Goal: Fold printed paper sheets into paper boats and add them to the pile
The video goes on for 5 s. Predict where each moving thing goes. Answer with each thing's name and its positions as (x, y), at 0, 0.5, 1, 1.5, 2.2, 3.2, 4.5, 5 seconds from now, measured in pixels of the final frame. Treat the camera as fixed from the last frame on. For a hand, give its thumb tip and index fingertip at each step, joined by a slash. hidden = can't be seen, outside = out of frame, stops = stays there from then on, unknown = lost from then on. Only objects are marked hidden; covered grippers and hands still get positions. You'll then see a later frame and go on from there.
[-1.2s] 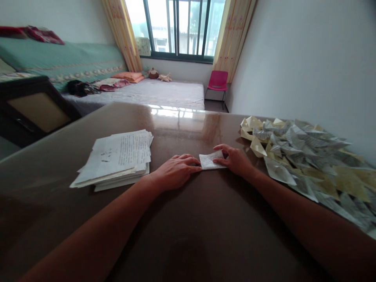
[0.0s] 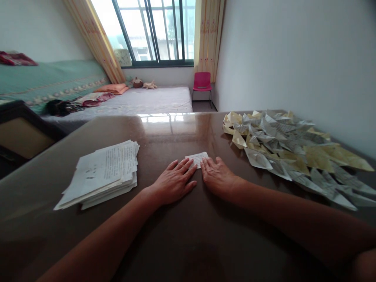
white printed paper sheet folded into a boat: (197, 161) (197, 161) (197, 164) (194, 162) (200, 162) (189, 163) stops
left hand: (196, 184)/(198, 166) (189, 173)/(189, 173) (182, 168)/(182, 166) (186, 176)/(191, 171) (183, 164)/(184, 157) (178, 177)/(188, 177) (184, 178)/(192, 174) (184, 180)/(193, 174)
right hand: (207, 173)/(201, 165) (208, 168)/(207, 169) (202, 159)/(197, 156) (206, 161)/(203, 163) (200, 156)/(197, 148) (199, 168)/(204, 171) (197, 165)/(204, 168) (200, 172)/(197, 172)

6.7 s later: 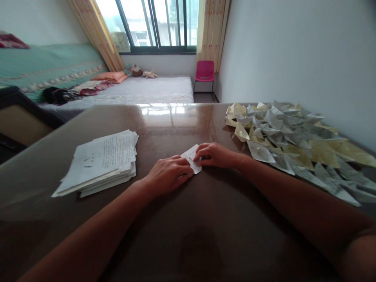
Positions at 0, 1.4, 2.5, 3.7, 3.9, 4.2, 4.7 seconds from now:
white printed paper sheet folded into a boat: (192, 160) (193, 157) (193, 157) (191, 158) (191, 157) (190, 159) (198, 165)
left hand: (191, 174)/(194, 175) (188, 158)/(185, 161) (187, 162)/(189, 161) (178, 169)/(186, 164) (179, 168)/(182, 166) (182, 163)/(183, 162) (184, 170)/(187, 169)
right hand: (199, 164)/(195, 163) (200, 164)/(197, 164) (199, 168)/(196, 169) (200, 171)/(198, 168) (197, 168)/(198, 166) (201, 158)/(196, 159) (200, 156)/(191, 159)

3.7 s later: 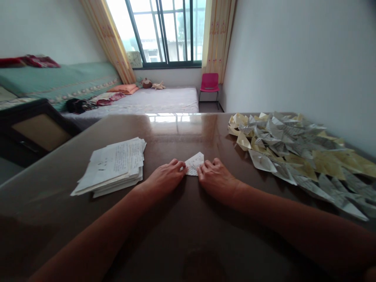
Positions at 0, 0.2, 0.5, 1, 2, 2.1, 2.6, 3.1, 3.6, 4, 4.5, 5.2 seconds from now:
white printed paper sheet folded into a boat: (194, 164) (194, 164) (192, 165) (200, 171) (196, 172) (196, 171) (197, 173) (195, 171) (193, 170) (193, 172) (193, 171) (198, 169)
left hand: (181, 175)/(189, 170) (182, 173)/(185, 172) (185, 169)/(186, 168) (187, 176)/(190, 175) (193, 183)/(194, 175) (191, 181)/(194, 177) (193, 184)/(196, 171) (191, 181)/(193, 175) (192, 182)/(192, 176) (185, 170)/(186, 173) (184, 167)/(181, 167) (187, 180)/(194, 171)
right hand: (202, 177)/(201, 174) (199, 174)/(200, 173) (203, 165)/(199, 166) (202, 163)/(194, 166) (208, 178)/(204, 175) (208, 180)/(204, 175) (209, 180)/(196, 171) (204, 180)/(197, 172) (199, 176)/(199, 176) (201, 168)/(201, 171) (202, 167)/(206, 166) (203, 167)/(202, 165)

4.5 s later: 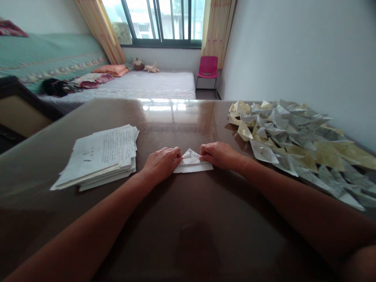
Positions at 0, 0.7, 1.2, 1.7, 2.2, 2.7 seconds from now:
left hand: (182, 158)/(178, 158) (185, 172)/(192, 163) (181, 172)/(185, 166) (171, 171)/(172, 174) (177, 165)/(177, 167) (189, 167)/(188, 145)
right hand: (201, 157)/(204, 157) (202, 158)/(201, 155) (208, 175)/(204, 171) (210, 167)/(210, 168) (197, 163)/(200, 155) (201, 166)/(196, 164)

